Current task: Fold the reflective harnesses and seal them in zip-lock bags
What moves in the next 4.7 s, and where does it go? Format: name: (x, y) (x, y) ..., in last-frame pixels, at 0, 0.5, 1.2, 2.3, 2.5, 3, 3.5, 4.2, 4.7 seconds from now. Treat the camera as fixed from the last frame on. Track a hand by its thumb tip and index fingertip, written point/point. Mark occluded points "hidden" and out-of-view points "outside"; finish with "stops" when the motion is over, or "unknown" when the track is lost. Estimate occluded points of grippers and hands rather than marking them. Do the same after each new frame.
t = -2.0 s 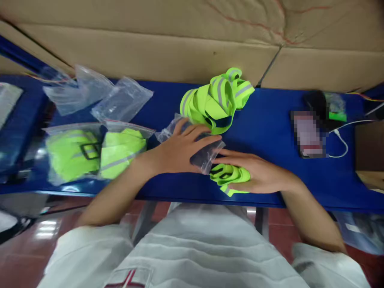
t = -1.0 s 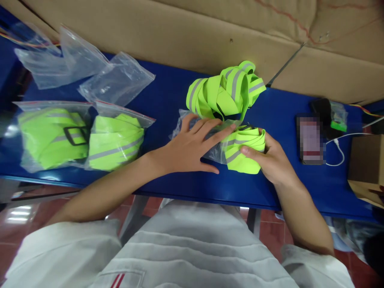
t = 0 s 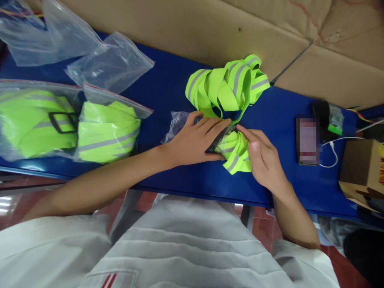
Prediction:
neon green reflective harness: (236, 151) (234, 158) (231, 157) (229, 156) (232, 160) (224, 162) (224, 168) (208, 178) (205, 170)
clear zip-lock bag: (198, 136) (198, 139) (197, 143) (197, 155) (196, 169) (199, 168) (205, 174) (199, 180) (205, 164)
left hand: (222, 155)/(229, 122) (220, 165)/(231, 131) (221, 170)/(232, 131) (227, 162)/(237, 142) (234, 162)/(244, 167) (230, 173)/(231, 167) (235, 184)/(235, 172) (233, 152)/(241, 153) (232, 133)/(236, 130)
right hand: (247, 144)/(236, 128) (238, 147)/(239, 147) (227, 162)/(226, 142) (229, 170)/(226, 148) (241, 156)/(238, 143) (233, 150)/(228, 146) (239, 145)/(237, 152) (231, 171)/(223, 158) (224, 166)/(220, 145)

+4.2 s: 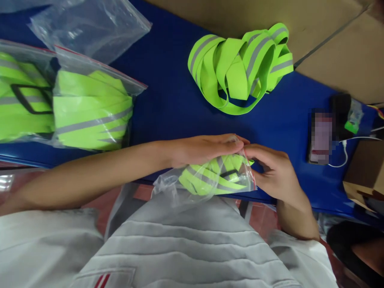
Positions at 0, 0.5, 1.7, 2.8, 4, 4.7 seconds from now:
neon green reflective harness: (215, 176) (212, 167) (204, 165) (214, 155) (217, 158) (218, 166)
clear zip-lock bag: (205, 178) (212, 160) (207, 157) (216, 148) (220, 150) (219, 158)
left hand: (248, 149)/(254, 150) (249, 126)/(250, 123) (242, 143)/(239, 126) (238, 120)/(230, 118) (240, 126)/(236, 120) (242, 134)/(238, 129)
right hand: (241, 170)/(235, 155) (235, 164)/(233, 140) (229, 163)/(222, 152) (254, 135)/(256, 129) (253, 139)/(255, 142) (244, 144)/(246, 145)

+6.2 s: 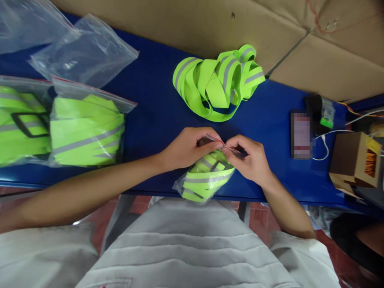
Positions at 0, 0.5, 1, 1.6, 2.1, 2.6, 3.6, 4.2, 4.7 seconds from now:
neon green reflective harness: (207, 176) (210, 175) (186, 167) (153, 141) (127, 113) (131, 115) stops
clear zip-lock bag: (207, 170) (208, 171) (186, 162) (156, 144) (131, 109) stops
neon green reflective harness: (208, 86) (208, 86) (208, 86) (208, 86) (208, 86) (212, 113) (210, 173) (230, 172) (237, 175)
left hand: (223, 145)/(222, 146) (220, 143)/(226, 146) (190, 125)/(198, 126) (202, 146)/(209, 132) (181, 125)/(189, 126) (201, 112)/(216, 123) (208, 183)/(195, 174) (208, 153)/(205, 142) (207, 153)/(213, 143)
right hand: (224, 150)/(227, 153) (225, 148)/(227, 149) (229, 149)/(224, 143) (229, 141)/(224, 135) (214, 114)/(203, 97) (247, 145)/(236, 145) (231, 143)/(229, 135) (250, 145)/(249, 130) (216, 164)/(219, 139)

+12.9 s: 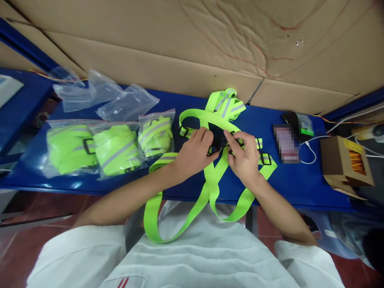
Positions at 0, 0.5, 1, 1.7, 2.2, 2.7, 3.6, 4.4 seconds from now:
left hand: (214, 148)/(211, 144) (214, 153)/(217, 142) (213, 151)/(216, 135) (222, 159)/(217, 120) (219, 139)/(224, 139) (233, 141)/(237, 120) unknown
right hand: (237, 148)/(224, 130) (221, 152)/(217, 130) (227, 160)/(230, 125) (239, 135)/(233, 141) (234, 142)/(227, 145) (229, 146)/(226, 144) (230, 143)/(233, 154) (221, 147)/(219, 140)

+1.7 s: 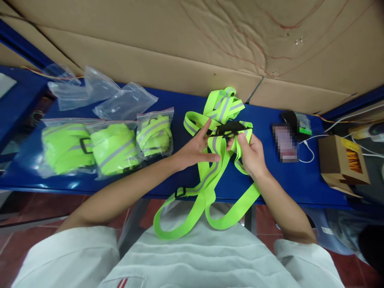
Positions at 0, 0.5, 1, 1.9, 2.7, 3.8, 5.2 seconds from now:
left hand: (221, 158)/(217, 119) (219, 138)/(223, 138) (233, 139)/(237, 119) unknown
right hand: (239, 134)/(232, 140) (234, 141)/(227, 144) (229, 145)/(226, 143) (230, 142)/(232, 153) (221, 146)/(219, 139) (234, 145)/(244, 121) (234, 141)/(222, 141)

